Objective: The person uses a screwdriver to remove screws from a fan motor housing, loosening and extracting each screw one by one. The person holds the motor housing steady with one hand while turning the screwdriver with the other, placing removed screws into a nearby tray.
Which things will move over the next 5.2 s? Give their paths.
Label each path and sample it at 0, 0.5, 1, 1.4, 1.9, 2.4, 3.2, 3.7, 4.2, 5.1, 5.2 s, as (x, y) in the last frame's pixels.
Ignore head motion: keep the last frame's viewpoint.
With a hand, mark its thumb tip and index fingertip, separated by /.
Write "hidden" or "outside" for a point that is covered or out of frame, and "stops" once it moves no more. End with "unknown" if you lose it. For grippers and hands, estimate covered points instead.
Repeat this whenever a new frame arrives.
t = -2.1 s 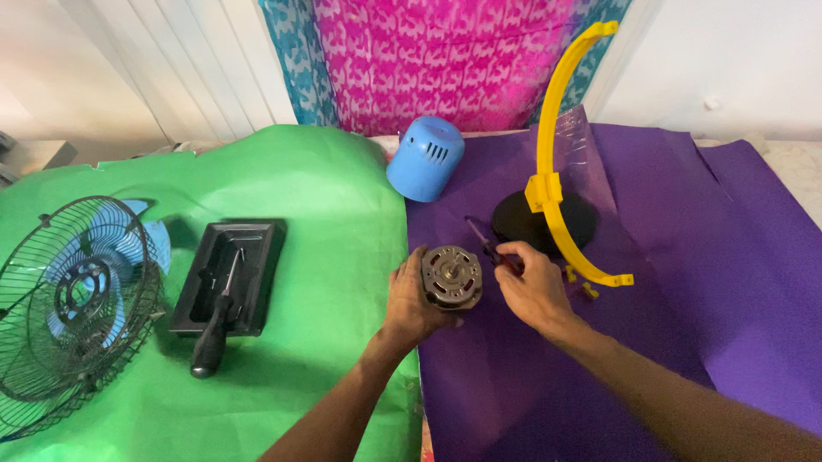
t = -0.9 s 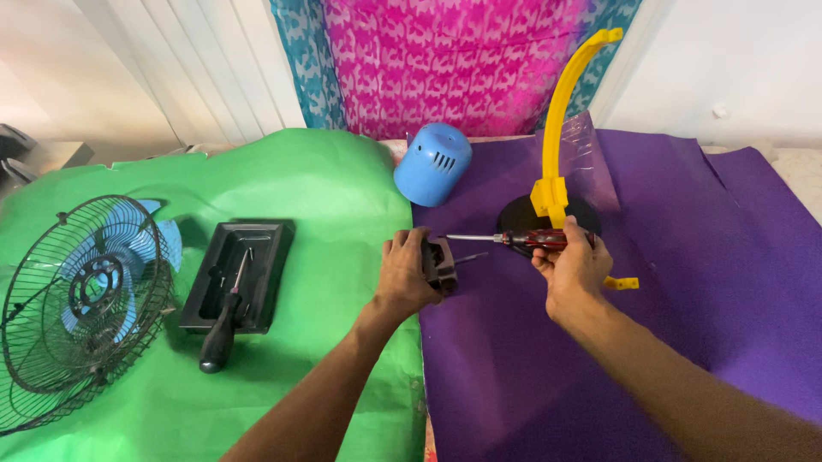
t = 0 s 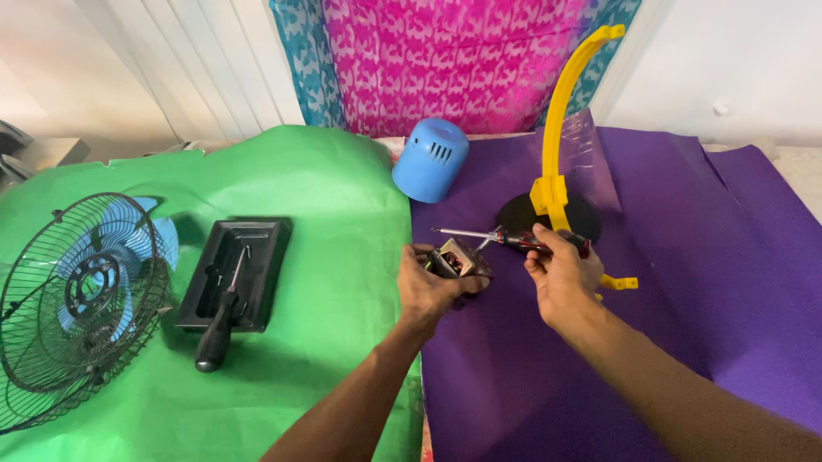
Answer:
metal fan motor: (457, 264) (446, 286) (449, 294) stops
red and black handled screwdriver: (520, 240) (501, 223) (497, 201) (489, 204) (466, 210) (474, 198) (470, 202) (468, 203) (468, 203) (461, 202) (461, 201)
left hand: (485, 281)/(433, 251) (463, 319)/(405, 266) (420, 241)/(425, 230) (434, 248)/(448, 237) (454, 253)/(460, 247) (434, 259)/(445, 243) (432, 263)/(450, 251) (450, 254)/(459, 249) (452, 254)/(455, 248) (447, 251)/(442, 242) (448, 252)/(441, 245)
right hand: (538, 226)/(553, 232) (507, 206)/(522, 193) (490, 191)/(505, 169) (478, 197)/(492, 172) (457, 231)/(449, 201) (471, 200)/(475, 167) (463, 211)/(464, 169) (465, 212)/(462, 171) (441, 217)/(459, 194) (433, 231)/(458, 216) (434, 225)/(457, 214)

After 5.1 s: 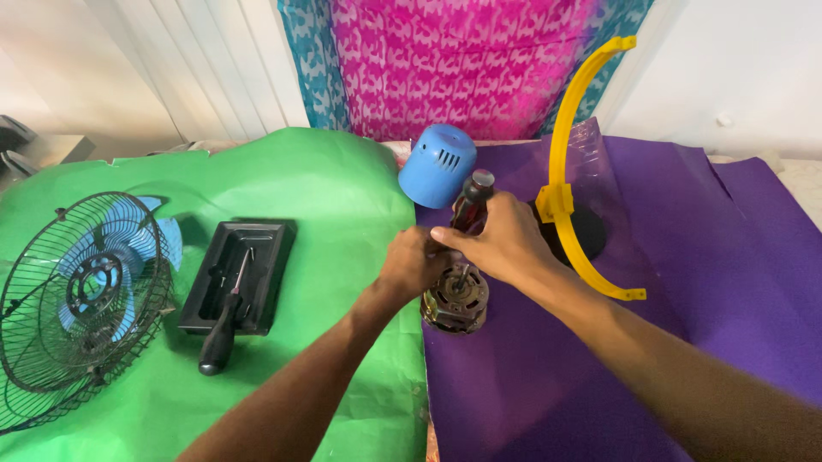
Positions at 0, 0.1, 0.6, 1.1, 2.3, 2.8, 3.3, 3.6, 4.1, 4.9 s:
metal fan motor: (455, 299) (455, 299) (455, 299) (459, 294) (445, 262) (442, 264) (445, 258) (444, 260) (441, 257) (437, 256)
red and black handled screwdriver: (470, 208) (470, 207) (471, 212) (526, 199) (505, 220) (496, 231) (498, 237) (495, 242) (491, 237) (479, 237)
left hand: (454, 256)/(449, 247) (454, 258)/(448, 250) (464, 263)/(457, 252) (499, 325)/(457, 275) (439, 292)/(449, 240) (435, 275)/(437, 260) (470, 282)/(468, 275) (476, 286)/(468, 282) (471, 285)/(462, 269) (472, 280)/(472, 271)
right hand: (442, 236)/(467, 222) (442, 231)/(466, 220) (449, 234)/(461, 214) (501, 202)/(516, 187) (477, 237)/(489, 220) (468, 251)/(482, 227) (459, 262)/(481, 256) (470, 275)/(480, 255) (453, 260)/(475, 256) (461, 273)/(454, 254)

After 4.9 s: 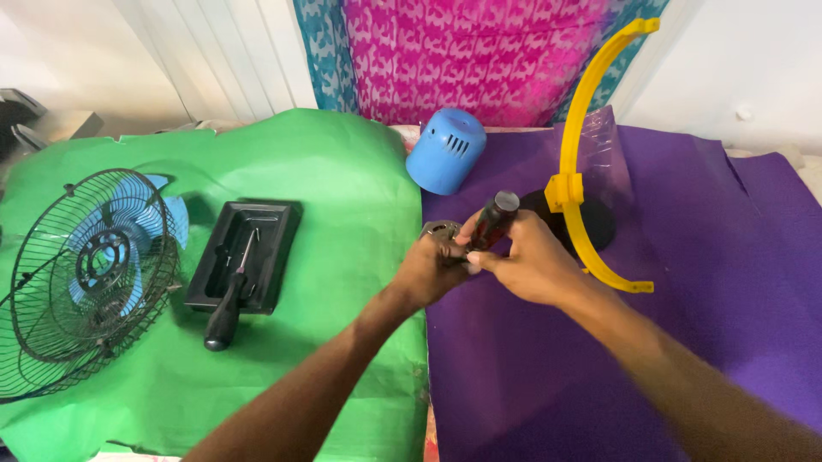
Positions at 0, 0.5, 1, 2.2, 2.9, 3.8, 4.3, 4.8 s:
red and black handled screwdriver: (491, 223) (483, 220) (474, 229) (488, 232) (477, 229) (483, 223) (478, 222) (488, 226)
left hand: (481, 267)/(481, 258) (474, 265)/(467, 266) (463, 273)/(463, 255) (465, 273)/(467, 258) (463, 264)/(466, 259) (470, 264)/(471, 255) (475, 268)/(466, 269) (472, 264)/(472, 255)
right hand: (471, 259)/(464, 240) (460, 254)/(464, 233) (446, 262)/(451, 253) (465, 271)/(459, 256) (451, 250)/(458, 233) (459, 249)/(467, 232) (468, 255)/(455, 236) (455, 251)/(470, 235)

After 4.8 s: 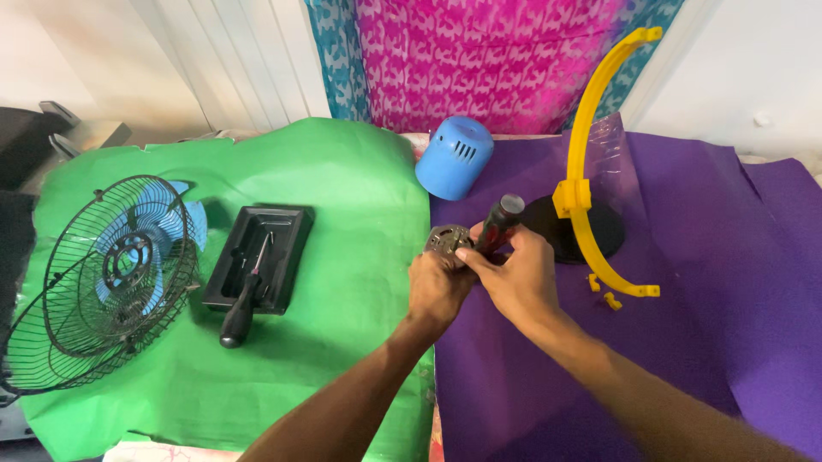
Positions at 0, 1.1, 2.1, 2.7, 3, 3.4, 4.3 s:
metal fan motor: (448, 248) (451, 245) (454, 248) (453, 248) (465, 256) (450, 245) (451, 248)
right hand: (462, 252)/(477, 236) (468, 247)/(481, 224) (474, 257)/(480, 236) (482, 264)/(476, 248) (467, 259)/(470, 243) (465, 248)/(473, 232) (465, 262)/(463, 256)

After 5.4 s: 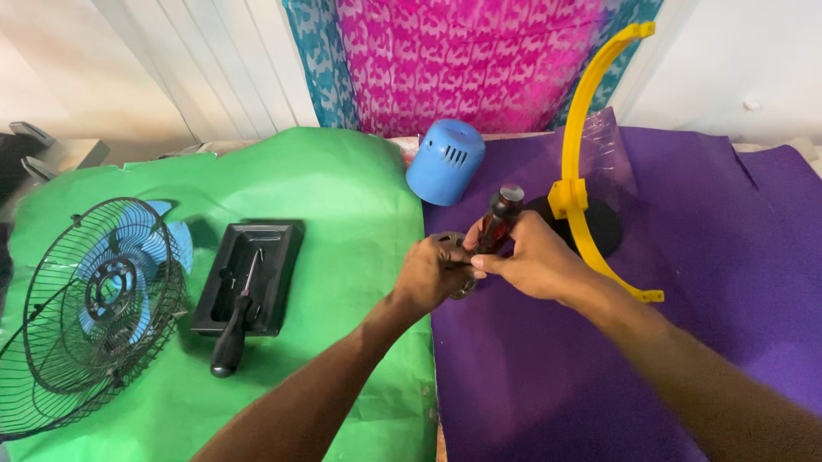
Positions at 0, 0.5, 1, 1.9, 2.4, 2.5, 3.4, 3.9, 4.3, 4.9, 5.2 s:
red and black handled screwdriver: (496, 223) (499, 234) (495, 231) (503, 239) (493, 229) (495, 228) (500, 225) (499, 224) (524, 210) (514, 285) (515, 287)
black handled screwdriver: (238, 318) (238, 318) (238, 318) (238, 318) (238, 318) (239, 327) (371, 270) (411, 266) (416, 272) (414, 264) (420, 264)
left hand: (482, 273)/(478, 264) (481, 272)/(473, 262) (483, 280)/(474, 270) (456, 269)/(451, 246) (360, 238)/(357, 231) (303, 273)/(279, 253) (389, 241)/(381, 232) (425, 250)/(417, 231) (416, 270)/(406, 251) (415, 262)/(416, 260) (419, 264)/(421, 255)
right hand: (476, 262)/(473, 249) (464, 256)/(475, 251) (477, 271)/(472, 253) (462, 267)/(480, 253) (471, 269)/(476, 248) (471, 270)/(476, 249) (475, 263)/(480, 245) (474, 262)/(480, 246) (492, 230)/(503, 214) (472, 265)/(485, 277) (474, 265)/(490, 285)

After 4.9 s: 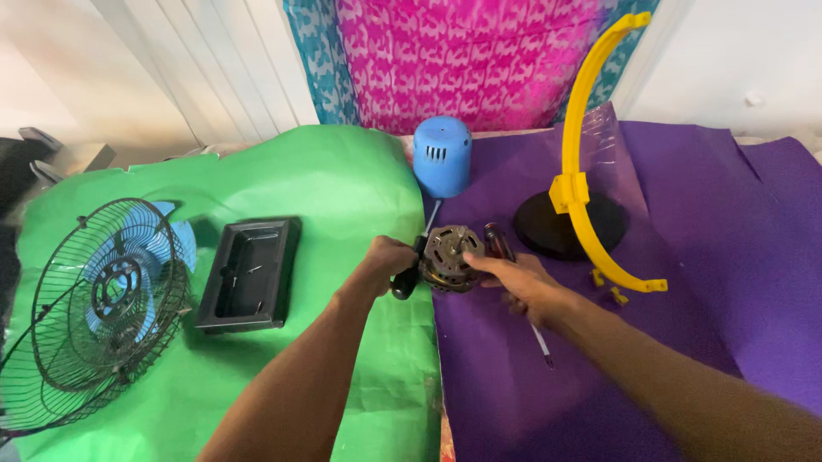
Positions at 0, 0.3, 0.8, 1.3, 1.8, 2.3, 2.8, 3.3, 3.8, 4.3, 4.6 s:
metal fan motor: (452, 258) (457, 256) (470, 258) (490, 260) (492, 256) (490, 258) (485, 257) (477, 255) (465, 259) (468, 266) (469, 267)
red and black handled screwdriver: (512, 280) (513, 282) (521, 276) (545, 280) (548, 278) (544, 278) (541, 276) (526, 263) (525, 246) (511, 271) (514, 264)
black handled screwdriver: (414, 261) (419, 260) (430, 257) (452, 272) (446, 275) (449, 297) hidden hidden hidden hidden hidden
left hand: (415, 259)/(416, 258) (418, 261)/(421, 253) (436, 257)/(436, 260) (457, 260)/(432, 251) (453, 271)/(423, 239) (453, 276)/(409, 243) (456, 277)/(438, 235) (490, 286)/(467, 222) (464, 291)/(453, 224) (460, 295)/(481, 229) (472, 296)/(472, 226)
right hand: (471, 260)/(484, 272) (473, 260)/(489, 280) (485, 257)/(485, 278) (506, 262)/(507, 279) (509, 255)/(510, 275) (506, 260)/(509, 276) (502, 260)/(508, 272) (489, 257)/(501, 267) (501, 232)/(506, 250) (494, 268)/(494, 275) (495, 260)/(493, 262)

